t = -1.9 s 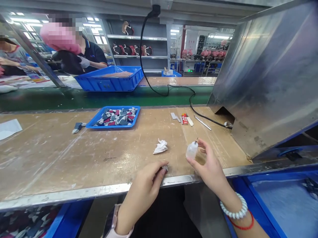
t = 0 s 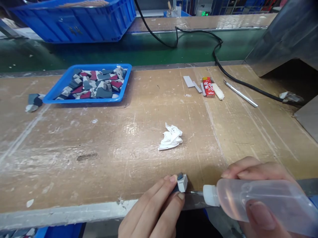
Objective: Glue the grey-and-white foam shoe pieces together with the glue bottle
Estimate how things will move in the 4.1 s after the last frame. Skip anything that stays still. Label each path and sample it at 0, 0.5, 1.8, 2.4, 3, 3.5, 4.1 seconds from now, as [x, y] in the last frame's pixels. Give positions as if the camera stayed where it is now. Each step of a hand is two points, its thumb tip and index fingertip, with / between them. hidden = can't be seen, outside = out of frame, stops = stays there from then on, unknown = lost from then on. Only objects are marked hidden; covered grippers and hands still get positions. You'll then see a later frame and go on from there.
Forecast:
grey, white and maroon foam shoe piece: [181, 183] [181, 184] [188, 189] [184, 184] [181, 180] [181, 180] [186, 192]
left hand: [170, 203]/[184, 198] [173, 202]/[183, 199] [183, 205]/[186, 197] [179, 192]/[180, 203] [173, 184]/[180, 194] [173, 185]/[180, 195] [173, 205]/[184, 193]
right hand: [252, 201]/[241, 183] [241, 189]/[237, 183] [249, 202]/[264, 195] [232, 200]/[253, 193] [225, 201]/[237, 184] [226, 201]/[236, 184] [311, 160]/[272, 143]

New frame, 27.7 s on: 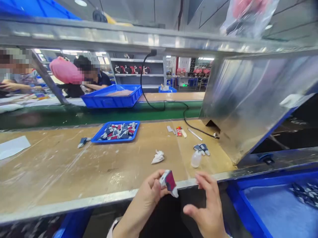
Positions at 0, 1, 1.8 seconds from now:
grey, white and maroon foam shoe piece: [169, 182] [166, 233] [158, 182]
right hand: [186, 206]/[195, 176] outside/[164, 229] [197, 161]/[206, 151]

